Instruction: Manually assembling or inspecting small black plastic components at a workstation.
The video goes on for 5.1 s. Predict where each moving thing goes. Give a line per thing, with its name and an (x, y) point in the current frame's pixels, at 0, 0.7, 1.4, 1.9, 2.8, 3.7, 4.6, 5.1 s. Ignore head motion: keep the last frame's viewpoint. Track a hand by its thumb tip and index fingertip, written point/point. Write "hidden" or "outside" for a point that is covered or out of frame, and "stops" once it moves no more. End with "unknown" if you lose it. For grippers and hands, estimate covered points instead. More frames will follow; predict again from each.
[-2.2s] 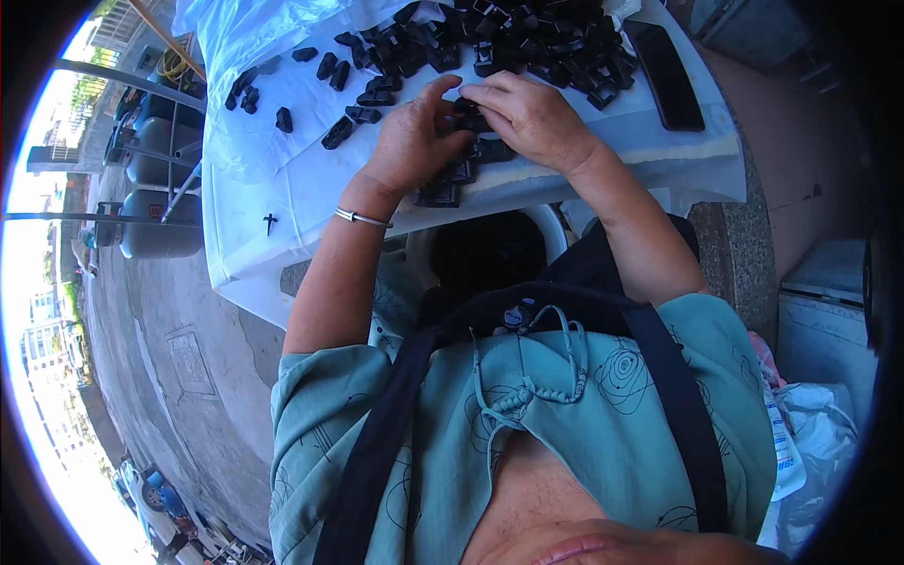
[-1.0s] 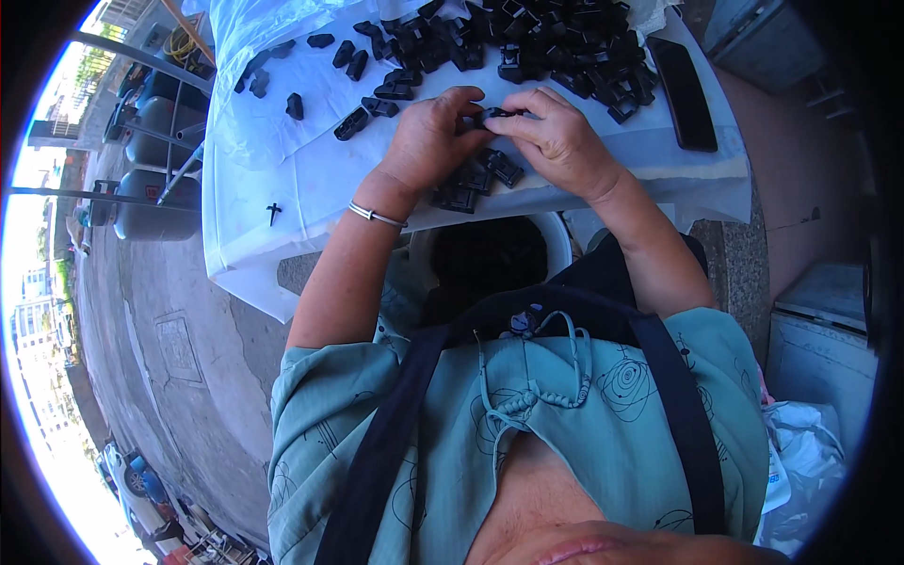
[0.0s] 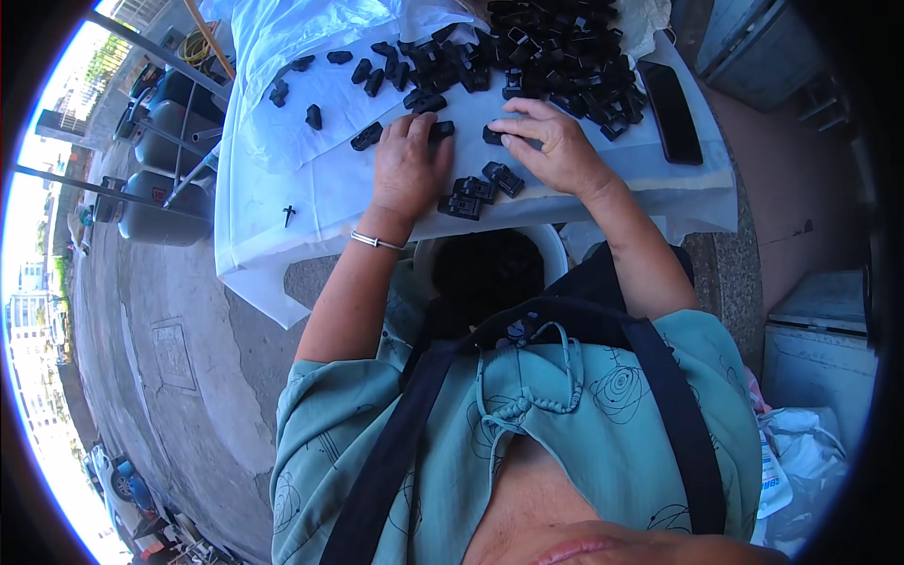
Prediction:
black plastic buckle: (500, 134) (493, 143) (483, 155) (483, 155) (483, 155) (483, 155) (483, 155) hidden
black plastic buckle: hidden hidden (510, 125) (468, 140) (469, 132) hidden hidden hidden
black plastic buckle: hidden hidden hidden hidden (513, 119) (455, 127) (501, 135) hidden
small black plastic insert: (428, 105) (428, 105) (428, 105) (428, 105) (428, 105) (420, 93) (474, 136) (514, 330)
left hand: (446, 141)/(434, 114) (444, 142)/(438, 118) (447, 125)/(440, 108) (467, 155)/(456, 111) (444, 147)/(456, 132) (417, 109)/(411, 82) (466, 141)/(464, 117) (515, 333)/(523, 318)
right hand: (512, 138)/(497, 127) (464, 99)/(453, 92) (519, 127)/(508, 113) (481, 146)/(465, 132) (519, 116)/(519, 100) (471, 134)/(456, 117) (524, 107)/(532, 90) (566, 180)/(572, 158)

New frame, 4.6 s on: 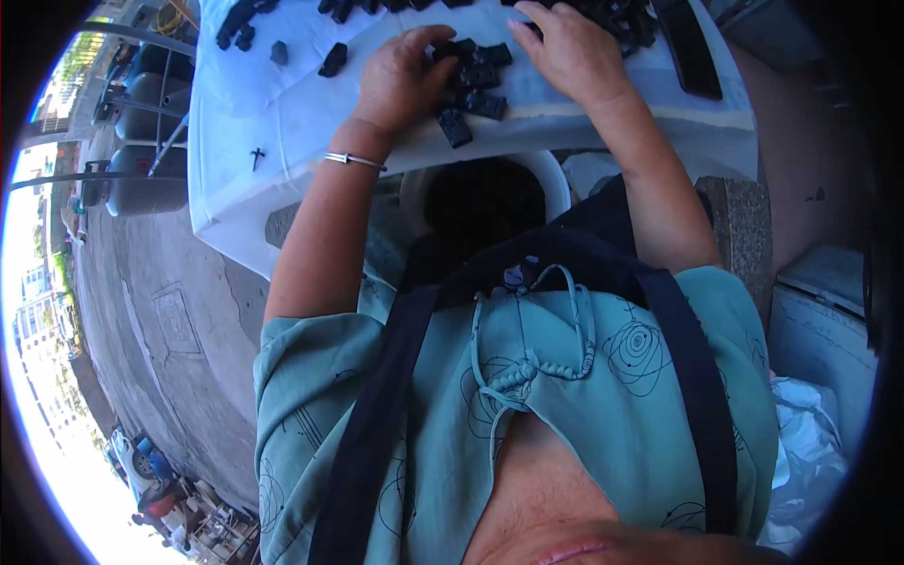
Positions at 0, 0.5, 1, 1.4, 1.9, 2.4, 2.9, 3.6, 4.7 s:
small black plastic insert: (452, 49) (507, 272) (484, 265) (464, 259) (437, 77) (428, 76) hidden hidden hidden
black plastic buckle: hidden hidden hidden hidden (449, 60) (422, 61) (453, 82) stops
small black plastic insert: (333, 59) (333, 59) (333, 59) (333, 59) (333, 59) (333, 59) (365, 55) (433, 48) hidden
black plastic buckle: hidden hidden hidden hidden hidden hidden hidden (509, 46) (449, 54)
left hand: (451, 64)/(448, 38) (512, 274)/(521, 257) (499, 318)/(510, 296) (465, 272)/(462, 248) (459, 93)/(445, 37) (458, 92)/(441, 34) (377, 65)/(361, 42) (437, 48)/(437, 21) (442, 62)/(438, 18)
right hand: (516, 25)/(526, 9) (568, 104)/(573, 80) (482, 262)/(473, 253) (488, 217)/(479, 208) (486, 73)/(458, 50) (488, 81)/(462, 66) (535, 22)/outside (530, 52)/(514, 25) (480, 73)/(463, 53)

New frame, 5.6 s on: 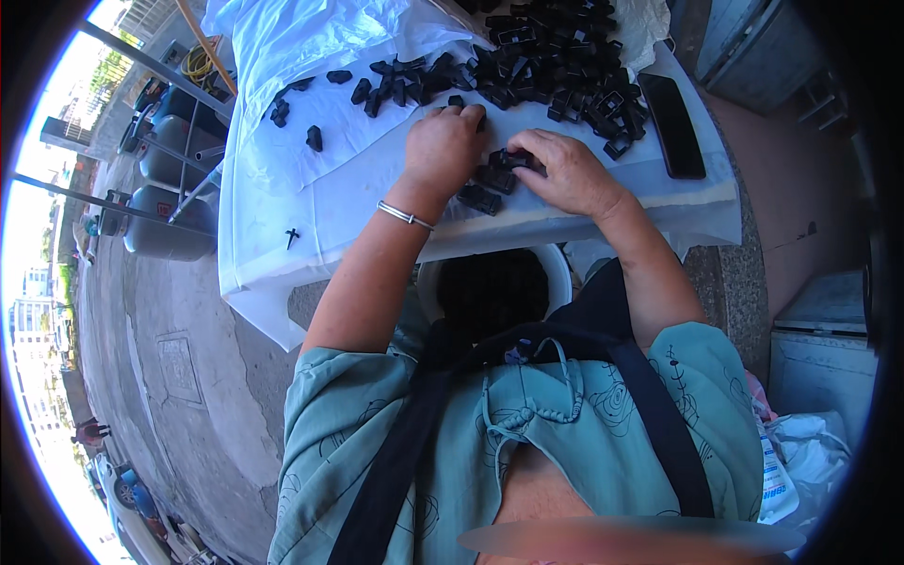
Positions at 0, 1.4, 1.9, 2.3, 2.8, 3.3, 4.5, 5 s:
black plastic buckle: (517, 160) (513, 195) stops
small black plastic insert: hidden (441, 129) (465, 138) (478, 141) (489, 154) (486, 152) hidden hidden
black plastic buckle: hidden (563, 111) (542, 139) (539, 137) (560, 146) (544, 138) (494, 160) (527, 169)
small black plastic insert: hidden (463, 107) (463, 107) (463, 107) (463, 107) (463, 107) (463, 107) (477, 122)
left hand: (478, 138)/(476, 112) (447, 138)/(446, 112) (467, 150)/(466, 128) (469, 154)/(466, 130) (473, 163)/(479, 140) (477, 166)/(479, 140) (459, 159)/(466, 127) (472, 134)/(475, 113)
right hand: (523, 162)/(516, 140) (552, 113)/(554, 85) (531, 145)/(525, 123) (540, 132)/(533, 119) (538, 149)/(548, 142) (556, 150)/(533, 132) (506, 174)/(491, 152) (512, 130)/(508, 113)

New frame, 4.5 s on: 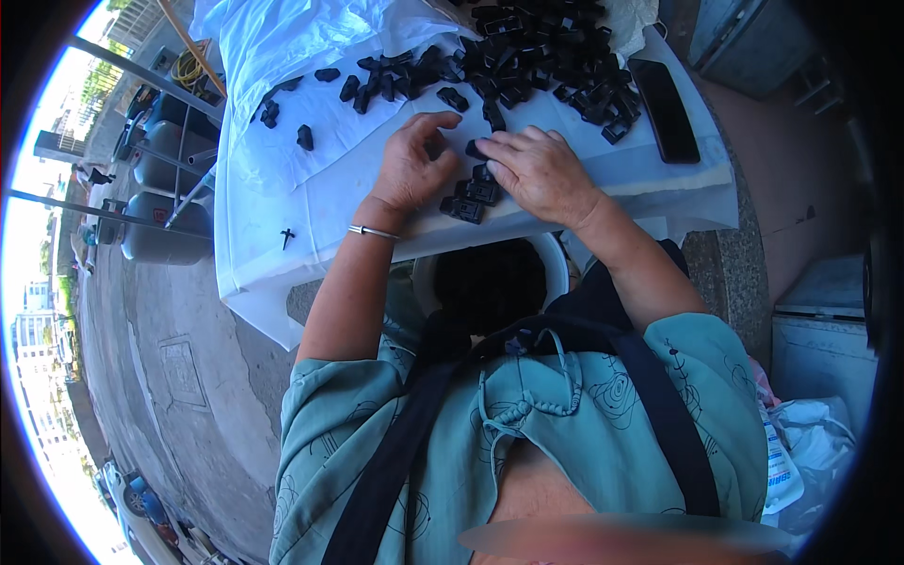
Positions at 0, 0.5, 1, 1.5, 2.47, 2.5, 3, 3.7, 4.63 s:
black plastic buckle: (479, 150) (513, 158) stops
small black plastic insert: (452, 99) (466, 112) (476, 135) (468, 140) hidden hidden hidden hidden hidden
black plastic buckle: (493, 116) (512, 119) (546, 134) (490, 134) (487, 145) stops
small black plastic insert: hidden hidden hidden hidden (502, 105) (502, 105) (506, 111) (479, 127) hidden
black plastic buckle: hidden hidden hidden hidden hidden hidden (530, 124) (500, 125) (512, 143)
left hand: (449, 151)/(455, 118) (462, 124)/(464, 103) (470, 147)/(473, 114) (478, 156)/(478, 108) (475, 110)/(479, 88) (475, 112)/(478, 91) (485, 106)/(478, 88) (492, 139)/(492, 94) (468, 112)/(460, 100)
right hand: (497, 163)/(481, 142) (502, 119)/(497, 101) (545, 129)/(545, 121) (493, 123)/(496, 122) (534, 103)/(532, 89) (533, 104)/(531, 89) (536, 121)/(535, 107) (513, 137)/(493, 120) (531, 93)/(534, 85)

